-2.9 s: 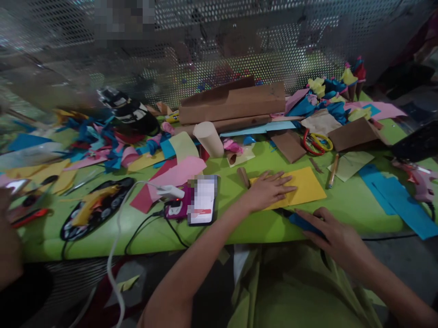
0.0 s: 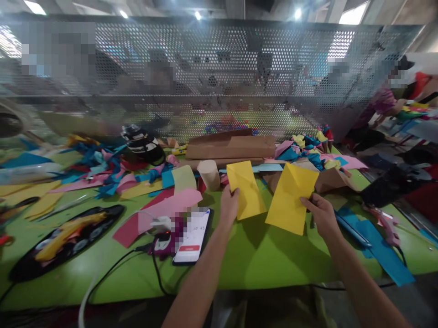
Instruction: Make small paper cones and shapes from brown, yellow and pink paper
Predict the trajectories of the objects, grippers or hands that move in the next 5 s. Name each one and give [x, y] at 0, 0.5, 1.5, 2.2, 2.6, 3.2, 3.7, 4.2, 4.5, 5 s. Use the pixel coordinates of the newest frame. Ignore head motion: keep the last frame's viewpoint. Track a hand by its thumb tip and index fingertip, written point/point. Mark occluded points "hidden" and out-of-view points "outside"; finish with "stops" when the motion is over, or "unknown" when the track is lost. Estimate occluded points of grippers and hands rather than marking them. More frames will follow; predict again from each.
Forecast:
yellow paper sheet: [292, 199] [288, 210] [271, 242] [266, 242] [264, 240] [264, 240] [264, 239] [264, 239] [264, 239] [258, 238]
left hand: [240, 189]/[237, 183] [258, 193]/[255, 182] [246, 246]/[232, 225] [280, 272]/[278, 264] [270, 257]/[268, 262] [268, 253]/[267, 258] [268, 253]/[267, 258] [268, 252]/[267, 257] [267, 255]/[270, 253] [267, 269]/[271, 258]
right hand: [300, 199]/[299, 196] [296, 206]/[295, 206] [303, 264]/[288, 261] [298, 253]/[297, 256] [292, 247]/[295, 250] [292, 246]/[295, 249] [292, 245]/[296, 249] [292, 244]/[296, 248] [293, 243]/[295, 247] [276, 244]/[275, 244]

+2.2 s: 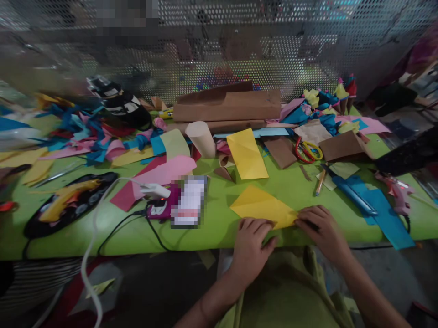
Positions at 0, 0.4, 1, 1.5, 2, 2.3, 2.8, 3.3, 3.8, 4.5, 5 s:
yellow paper sheet: [264, 209] [262, 208] [262, 209] [261, 209] [261, 209] [261, 208] [256, 206] [258, 206] [256, 202] [259, 199] [267, 194]
yellow paper piece: [247, 154] [247, 154] [247, 154] [247, 154] [247, 154] [247, 154] [247, 154] [247, 154] [247, 154] [261, 155] [276, 180]
left hand: [277, 236]/[275, 229] [267, 222]/[266, 226] [266, 219]/[265, 223] [265, 219]/[265, 223] [266, 218]/[264, 222] [265, 221]/[268, 219] [264, 232]/[269, 223] [264, 234]/[269, 225] [262, 234]/[269, 222] [253, 216]/[262, 208] [263, 200]/[256, 180]
right hand: [297, 220]/[296, 222] [291, 214]/[294, 216] [291, 213]/[294, 216] [291, 212]/[294, 215] [292, 211]/[295, 215] [293, 211]/[295, 213] [274, 211]/[273, 211] [272, 210]/[272, 214] [272, 209]/[272, 215] [280, 164]/[274, 161] [263, 231]/[255, 232]

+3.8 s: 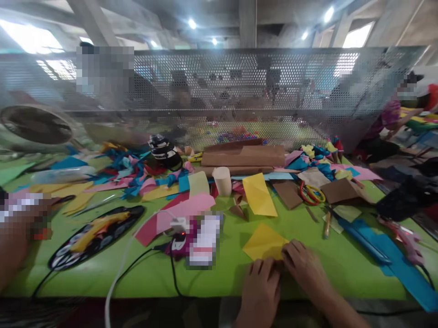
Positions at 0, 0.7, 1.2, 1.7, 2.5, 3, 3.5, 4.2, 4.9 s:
yellow paper sheet: [267, 244] [270, 241] [277, 234] [278, 242] [277, 229] [283, 215] [285, 148] stops
yellow paper piece: [259, 195] [272, 196] [287, 219] hidden hidden hidden hidden hidden hidden
pink paper sheet: [292, 158] [292, 158] [292, 158] [292, 158] [292, 158] [292, 158] [292, 158] [293, 148] [322, 176]
left hand: [276, 282]/[283, 266] [266, 258]/[275, 249] [278, 237]/[269, 218] [288, 244]/[286, 230] [281, 209]/[283, 212] [269, 189]/[285, 188] [272, 197]/[281, 194] [275, 198]/[285, 197] [291, 204]/[283, 188]
right hand: [285, 250]/[285, 258] [290, 204]/[284, 202] [279, 272]/[271, 272] [293, 260]/[291, 247] [282, 240]/[284, 211] [291, 218]/[281, 203] [302, 145]/[301, 136] [296, 144]/[298, 142] [331, 167]/[328, 159]

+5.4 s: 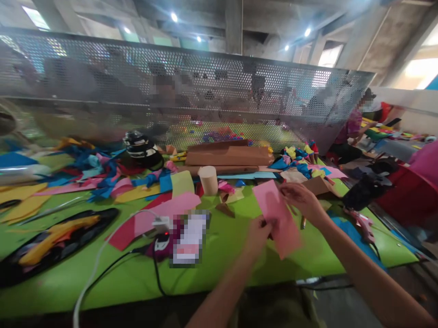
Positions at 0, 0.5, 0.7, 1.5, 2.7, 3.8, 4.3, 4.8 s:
pink paper sheet: [276, 217] [264, 224] [263, 233] [263, 242] [260, 244] [259, 246] [258, 247] [256, 249]
left hand: [279, 219]/[276, 226] [266, 228]/[263, 224] [266, 244]/[266, 238] [270, 277]/[276, 256] [272, 283]/[274, 258] [287, 278]/[283, 248] stops
right hand: [285, 197]/[282, 189] [290, 241]/[276, 232] [291, 243]/[279, 238] [293, 247]/[289, 247] [283, 239]/[283, 238] [292, 238]/[292, 235] [295, 239]/[292, 233] [303, 251]/[292, 239]

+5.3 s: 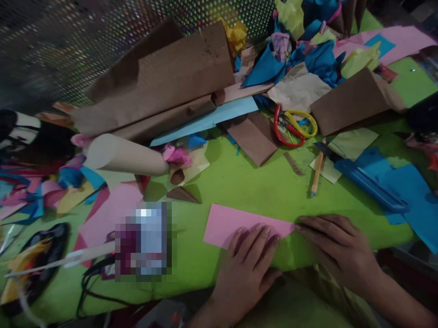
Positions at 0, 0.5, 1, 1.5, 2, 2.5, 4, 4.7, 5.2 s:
pink paper sheet: [245, 228] [243, 226] [243, 231] [260, 237] [239, 257] [242, 234] [233, 201] [220, 189] [217, 185]
red and yellow scissors: [294, 126] [294, 126] [294, 126] [294, 126] [294, 126] [294, 126] [294, 126] [290, 126] [269, 159]
left hand: [279, 268]/[279, 237] [274, 277]/[274, 242] [252, 294]/[253, 264] [254, 292]/[252, 261] [240, 278]/[256, 269] [232, 245]/[243, 227] [220, 206]/[232, 196] [210, 197]/[220, 194] [209, 198]/[210, 183]
right hand: [313, 242]/[295, 229] [298, 250]/[278, 240] [297, 250]/[278, 238] [311, 266]/[290, 273] [281, 302]/outside [299, 278]/[292, 279] outside/[422, 273] [296, 133]/[290, 116] [265, 173]/[265, 177]

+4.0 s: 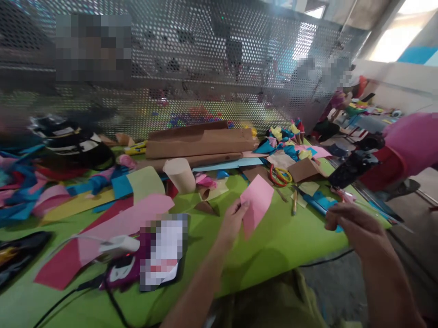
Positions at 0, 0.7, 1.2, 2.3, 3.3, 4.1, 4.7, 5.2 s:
pink paper sheet: [255, 203] [247, 197] [247, 194] [255, 191] [258, 186] [252, 218] [252, 222] [255, 225]
left hand: [251, 202]/[252, 203] [243, 199]/[244, 202] [242, 199]/[240, 195] [242, 202]/[243, 200] [245, 202]/[245, 198] [248, 202]/[248, 203] [243, 199]/[254, 201] [252, 206]/[256, 202]
right hand: [338, 221]/[331, 213] [281, 179]/[278, 171] [274, 186]/[271, 193] [264, 199]/[265, 193] [262, 200]/[263, 195] [266, 201]/[260, 202] [261, 202]/[263, 204] [258, 205]/[260, 208]

